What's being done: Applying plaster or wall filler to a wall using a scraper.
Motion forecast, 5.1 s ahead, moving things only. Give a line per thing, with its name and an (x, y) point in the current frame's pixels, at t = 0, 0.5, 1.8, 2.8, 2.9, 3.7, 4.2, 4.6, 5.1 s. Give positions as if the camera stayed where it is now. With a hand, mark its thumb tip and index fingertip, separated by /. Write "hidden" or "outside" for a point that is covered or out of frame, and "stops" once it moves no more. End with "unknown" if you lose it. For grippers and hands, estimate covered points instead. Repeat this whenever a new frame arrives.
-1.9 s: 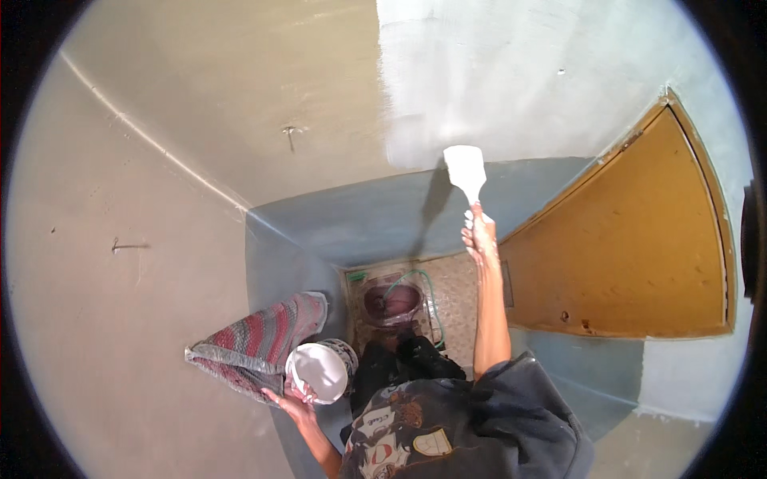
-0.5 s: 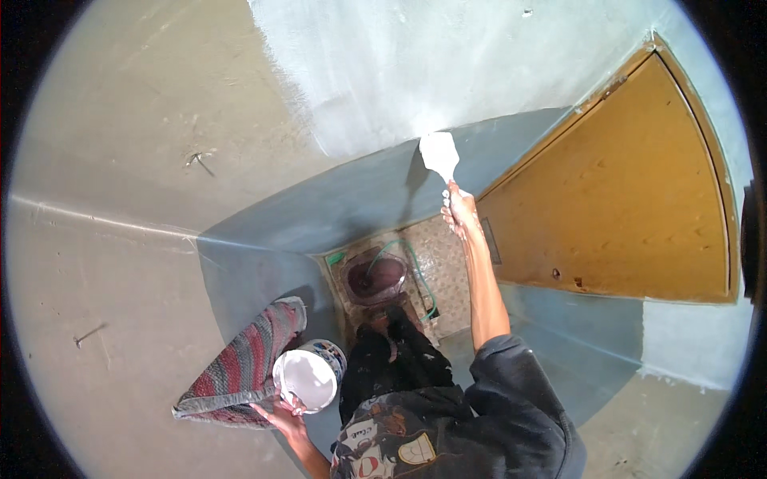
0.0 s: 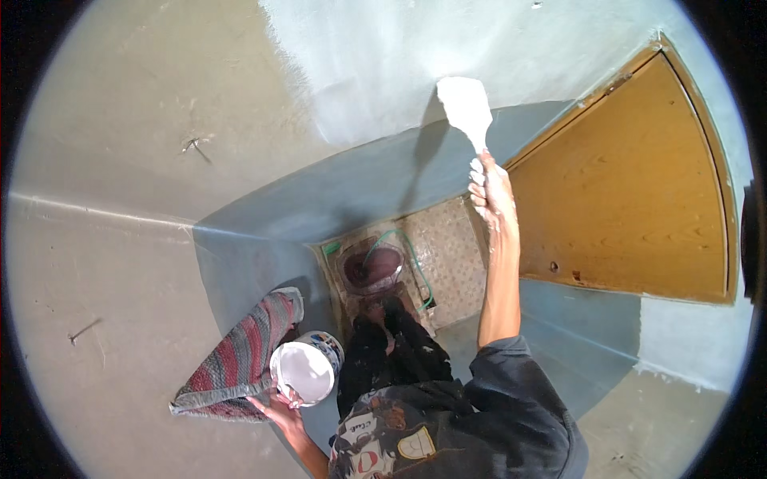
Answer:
wide white paint brush: (470, 117) (460, 126) (398, 151) (397, 129) (424, 132) (418, 132) (360, 165) (352, 135) (391, 158)
right hand: (484, 150)/(480, 167) (473, 149)/(469, 166) (400, 172)/(393, 189) (420, 164)/(416, 184) (439, 167)/(434, 186) (432, 172)/(429, 190) (370, 187)/(368, 204) (369, 161)/(365, 181) (395, 180)/(389, 197)

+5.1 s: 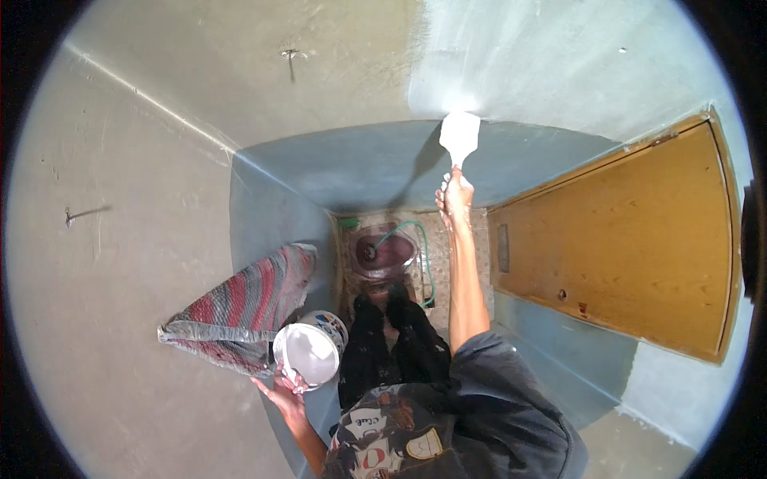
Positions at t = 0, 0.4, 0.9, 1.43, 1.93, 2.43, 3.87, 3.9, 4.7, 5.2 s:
wide white paint brush: (459, 141) (414, 137) (423, 137) (467, 116) (462, 121) (434, 146) outside outside (361, 319) (341, 305)
small white paint bucket: (309, 352) (308, 353) (310, 352) (309, 352) (309, 352) (309, 352) (308, 350) (306, 350) (308, 329) (334, 339)
left hand: (250, 377)/(283, 362) (251, 377)/(283, 361) (251, 372)/(283, 361) (252, 375)/(284, 361) (252, 376)/(284, 363) (252, 375)/(285, 359) (254, 374)/(284, 354) (254, 371)/(284, 351) (251, 330)/(277, 301) (287, 329)/(314, 304)
right hand: (457, 163)/(447, 177) (404, 156)/(396, 172) (426, 156)/(418, 171) (477, 155)/(471, 174) (470, 144)/(463, 158) (441, 165)/(438, 180) (536, 70)/(508, 101) (543, 79)/(512, 109) (396, 331)/(406, 330) (336, 331)/(341, 314)

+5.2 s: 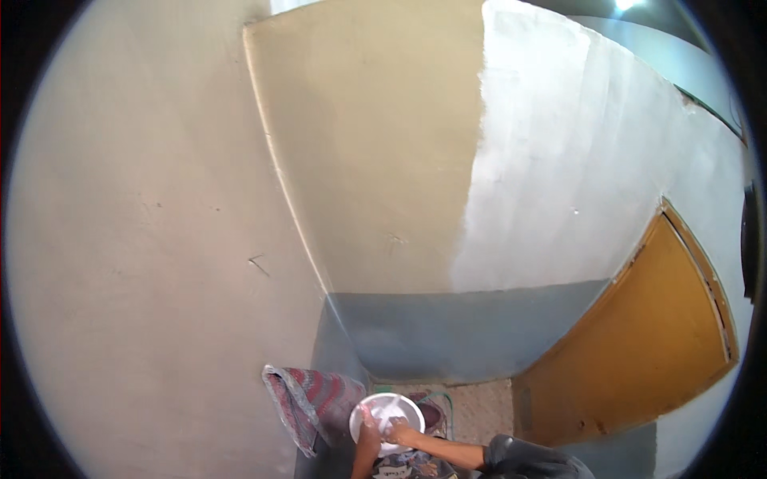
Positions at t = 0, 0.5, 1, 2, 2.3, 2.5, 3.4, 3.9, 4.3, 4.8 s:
wide white paint brush: (387, 419) (384, 430) (397, 424) (393, 418) (393, 418) (395, 415) (418, 387) (495, 120) (493, 40) (504, 27)
small white paint bucket: (387, 424) (375, 431) (383, 425) (385, 416) (388, 415) (390, 416) (382, 396) (377, 391) (364, 421) (360, 422)
left hand: (358, 405)/(375, 401) (359, 409)/(375, 409) (352, 402)/(370, 401) (312, 404)/(331, 400) (320, 399)/(338, 396) (326, 397)/(343, 394) (336, 365)/(355, 362) (322, 379)/(350, 371) (317, 414)/(340, 404) (315, 420)/(334, 411)
right hand: (378, 437)/(384, 428) (374, 441)/(372, 423) (388, 441)/(386, 437) (392, 435)/(393, 432) (392, 433)/(393, 432) (392, 433)/(394, 432) (444, 390)/(452, 401) (521, 153)/(516, 174) (509, 67)/(501, 82) (515, 54)/(506, 69)

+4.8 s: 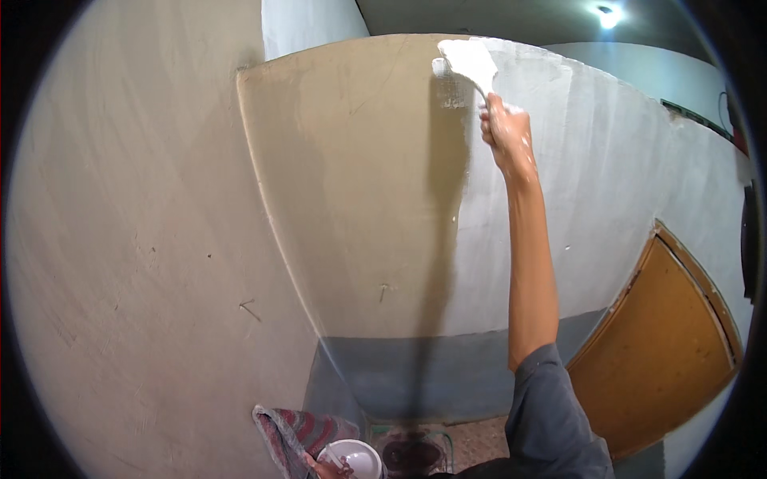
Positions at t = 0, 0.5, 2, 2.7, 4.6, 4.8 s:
wide white paint brush: (476, 67) (459, 98) (514, 54) (533, 61) (448, 149) (454, 161)
right hand: (488, 94)/(479, 110) (474, 125)/(467, 141) (528, 78)/(525, 93) (552, 92)/(549, 105) (461, 197)/(466, 179) (481, 200)/(478, 191)

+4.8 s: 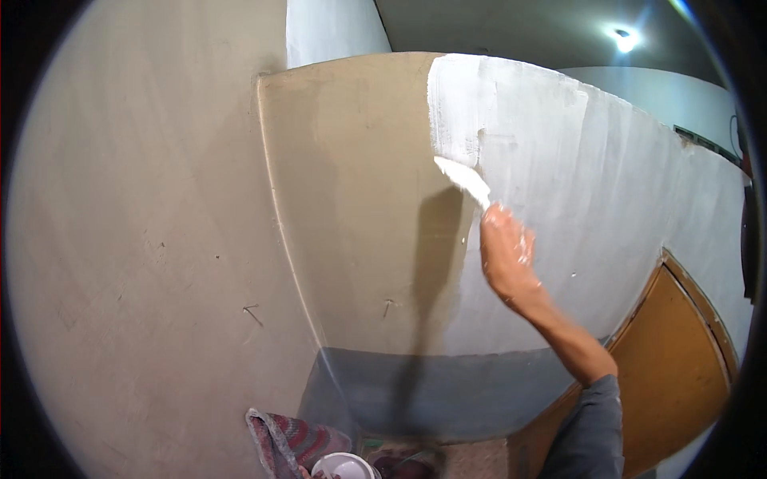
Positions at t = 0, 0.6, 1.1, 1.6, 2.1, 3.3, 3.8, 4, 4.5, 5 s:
wide white paint brush: (467, 181) (455, 141) (483, 62) (478, 213) hidden (459, 193) (467, 211) (478, 106) (445, 316) (469, 80)
small white paint bucket: (345, 469) (345, 473) outside (345, 477) outside outside stops
left hand: (302, 470)/(323, 465) (303, 468)/(323, 468) (298, 471)/(324, 471) (295, 468)/(327, 464) (295, 470)/(328, 467) outside/(318, 478) (289, 476)/(320, 473) (292, 474)/(323, 471) (292, 471)/(324, 469) (290, 478)/(325, 478)
right hand: (492, 222)/(489, 213) (471, 189)/(466, 189) (509, 88)/(512, 94) (498, 248)/(494, 245) (476, 116)/(478, 118) (464, 228)/(456, 242) (477, 247)/(469, 267) (482, 129)/(474, 149) (451, 336)/(445, 349) (472, 86)/(466, 103)

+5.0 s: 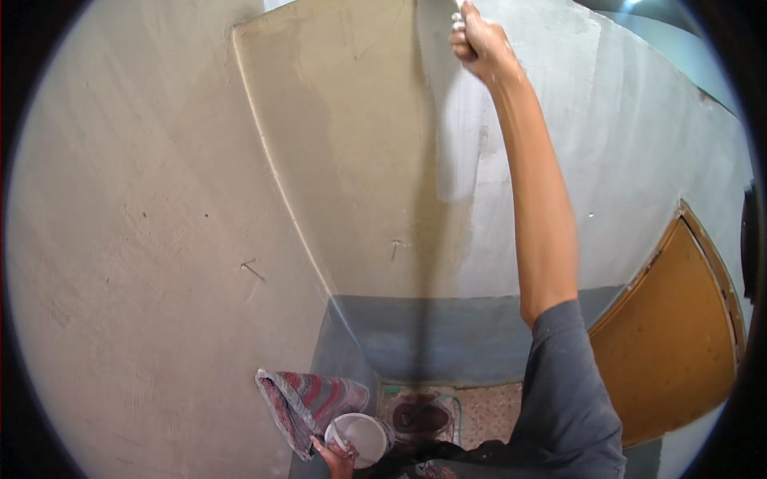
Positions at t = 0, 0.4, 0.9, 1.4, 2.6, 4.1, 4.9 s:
wide white paint brush: (460, 4) (449, 101) (483, 157) (483, 185) (487, 201) (482, 254) (505, 142)
right hand: (464, 11)/(459, 28) (458, 137)/(452, 157) (491, 194)/(482, 214) (486, 218)/(476, 234) (478, 244)/(480, 252) (482, 277)/(475, 295) (511, 171)/(505, 192)

